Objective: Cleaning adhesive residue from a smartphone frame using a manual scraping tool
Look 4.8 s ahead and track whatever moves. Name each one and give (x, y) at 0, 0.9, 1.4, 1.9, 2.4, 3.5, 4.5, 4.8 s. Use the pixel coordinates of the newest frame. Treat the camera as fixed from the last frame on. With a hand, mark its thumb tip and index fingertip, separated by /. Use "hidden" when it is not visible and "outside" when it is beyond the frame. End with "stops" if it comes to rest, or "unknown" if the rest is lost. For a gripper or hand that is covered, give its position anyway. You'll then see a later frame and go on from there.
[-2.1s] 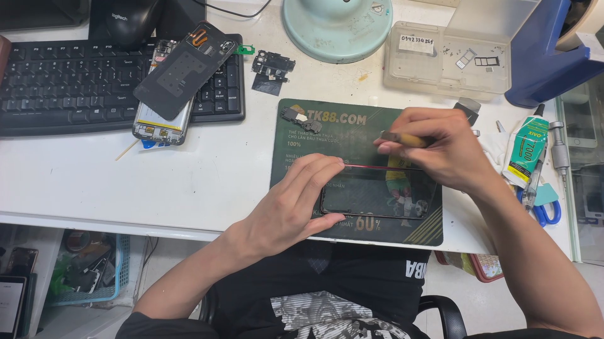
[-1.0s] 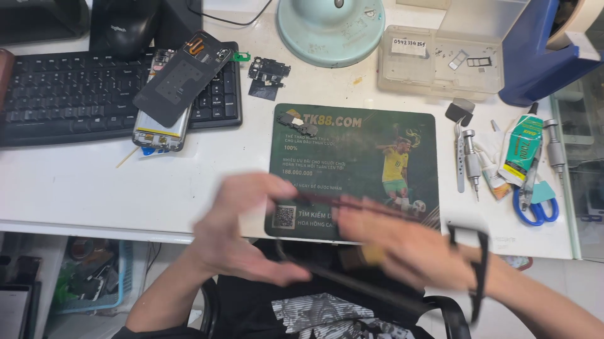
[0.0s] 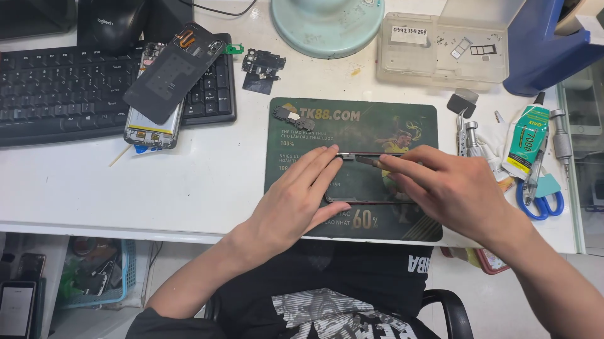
wooden-handled scraping tool: (379, 164) (372, 161) (374, 160) (368, 160) (372, 160) (371, 162) stops
right hand: (398, 174)/(384, 161) (383, 172)/(368, 156) (386, 171)/(376, 158) (378, 167)/(369, 157) (385, 172)/(376, 159) (385, 175)/(373, 158) (382, 173)/(371, 159) (378, 171)/(365, 156)

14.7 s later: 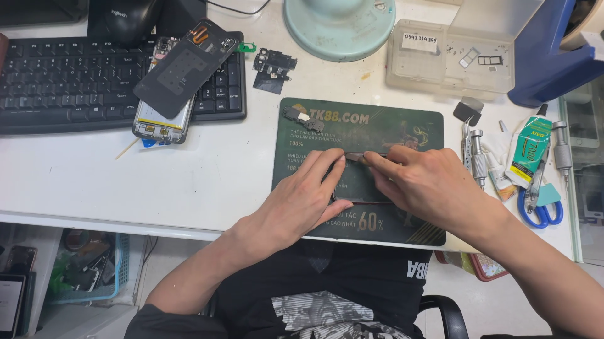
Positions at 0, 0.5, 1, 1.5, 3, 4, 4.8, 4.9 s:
wooden-handled scraping tool: (365, 159) (369, 160) (372, 160) (361, 159) (365, 160) (390, 161) (453, 164) (456, 166)
right hand: (375, 168)/(366, 156) (379, 172)/(376, 158) (381, 172)/(383, 161) (372, 171)/(370, 162) (379, 169)/(377, 161) (399, 174)/(400, 160) (463, 175)/(462, 166) (468, 179)/(465, 167)

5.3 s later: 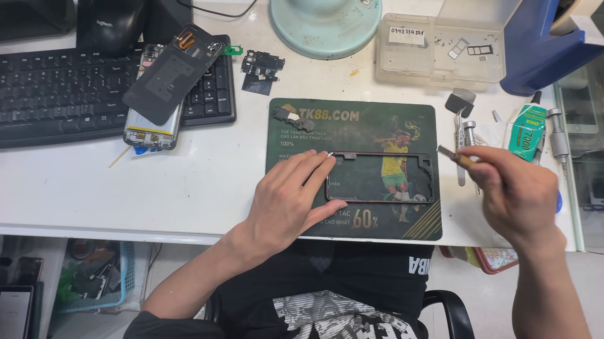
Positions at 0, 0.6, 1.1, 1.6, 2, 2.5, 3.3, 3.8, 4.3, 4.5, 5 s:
smartphone frame: (379, 177) (378, 179) (378, 179) (379, 179) (378, 181) (379, 181) (380, 182) (383, 182) (371, 168) (370, 167) (373, 162)
wooden-handled scraping tool: (466, 163) (347, 143) (336, 150) (363, 120) (395, 124) (371, 162) (400, 128) (423, 82) (398, 134) (404, 123) (408, 114)
left hand: (346, 201)/(332, 161) (346, 201)/(327, 171) (349, 201)/(322, 160) (347, 201)/(328, 170) (333, 195)/(329, 173) (348, 187)/(346, 173) (363, 246)/(353, 252) (350, 192)/(368, 187) (342, 177)/(337, 187) (336, 174)/(335, 187) (345, 185)/(346, 178)
right hand: (479, 162)/(465, 155) (333, 160)/(359, 157) (343, 159)/(342, 148) (356, 129)/(371, 139) (373, 135)/(389, 147) (358, 178)/(355, 181) (385, 143)/(434, 150) (413, 97)/(387, 99) (390, 157)/(401, 169) (391, 147)/(381, 146) (397, 136)/(383, 141)

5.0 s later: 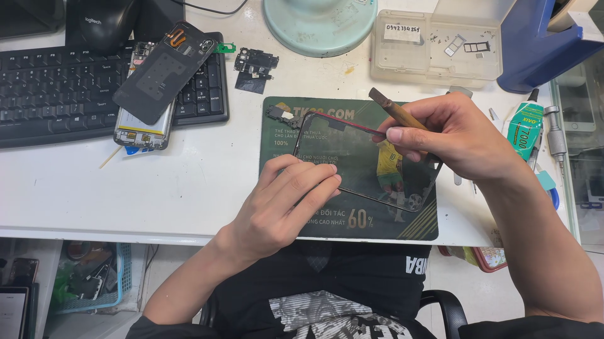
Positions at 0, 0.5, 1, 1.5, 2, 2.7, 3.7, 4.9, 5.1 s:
smartphone frame: (364, 162) (357, 177) (360, 192) (360, 192) (322, 182) (332, 170) (361, 160) stops
wooden-handled scraping tool: (400, 113) (392, 137) (404, 118) (399, 121) (406, 106) (406, 106) (368, 176) (346, 186) (343, 188)
left hand: (336, 185)/(336, 179) (338, 185)/(340, 193) (333, 189)/(339, 186) (353, 207)/(335, 179) (352, 204)/(321, 148) (355, 213)/(362, 206) (322, 196)/(321, 152) (315, 185)/(321, 164) (317, 185)/(320, 165)
right hand: (389, 136)/(376, 141) (386, 153)/(393, 169) (400, 129)/(395, 122) (390, 130)/(393, 130) (399, 119)/(397, 103) (400, 114)/(398, 103) (371, 186)/(353, 175) (357, 192)/(343, 187) (355, 197)/(339, 184)

